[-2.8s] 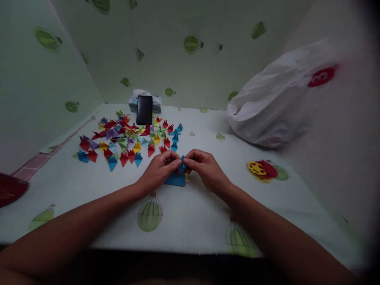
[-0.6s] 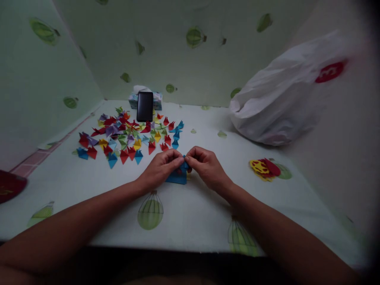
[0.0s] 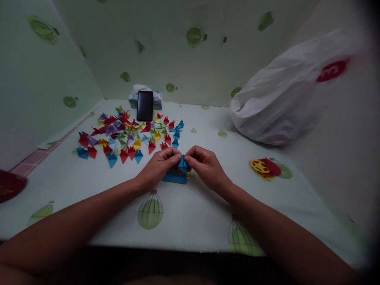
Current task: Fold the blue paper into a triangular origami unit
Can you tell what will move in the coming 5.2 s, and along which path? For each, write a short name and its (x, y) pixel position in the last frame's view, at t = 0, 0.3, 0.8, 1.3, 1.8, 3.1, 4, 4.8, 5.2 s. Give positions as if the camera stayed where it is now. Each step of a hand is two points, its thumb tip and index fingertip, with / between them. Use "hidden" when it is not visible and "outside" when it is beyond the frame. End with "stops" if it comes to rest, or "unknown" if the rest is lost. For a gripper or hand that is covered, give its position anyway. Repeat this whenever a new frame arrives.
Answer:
left hand: (185, 155)/(182, 160) (185, 156)/(182, 161) (184, 156)/(181, 161) (185, 157)/(182, 162) (188, 162)/(181, 161) (190, 167)/(184, 164) (184, 151)/(181, 159) stops

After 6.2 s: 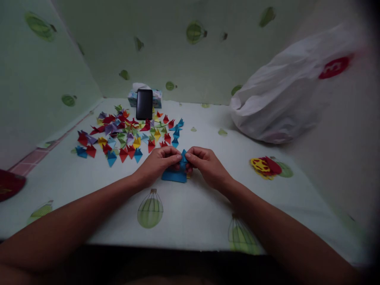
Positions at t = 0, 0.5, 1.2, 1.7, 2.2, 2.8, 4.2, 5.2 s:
small folded blue origami paper: (183, 159) (183, 159) (183, 160) (183, 160) (182, 160) (182, 159) (185, 167) (186, 162)
left hand: (185, 159)/(181, 158) (184, 153)/(181, 159) (185, 156)/(181, 157) (185, 156)/(181, 158) (185, 156)/(181, 159) (186, 157)/(181, 158) (186, 167)/(181, 165) (190, 165)/(182, 162)

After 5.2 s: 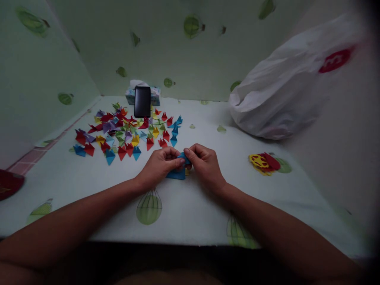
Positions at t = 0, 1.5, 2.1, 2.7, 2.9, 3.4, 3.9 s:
small folded blue origami paper: (185, 159) (180, 154) (180, 153) (181, 153) (181, 151) (178, 150) (177, 146)
left hand: (188, 162)/(181, 160) (182, 148)/(178, 153) (183, 152)/(178, 150) (181, 155)/(178, 150) (180, 153)/(179, 150) (181, 154)/(175, 144) (177, 146)/(171, 153)
right hand: (183, 150)/(188, 160) (182, 150)/(185, 160) (184, 148)/(186, 157) (183, 154)/(184, 150) (185, 154)/(185, 152) (182, 150)/(184, 151) (184, 147)/(188, 156)

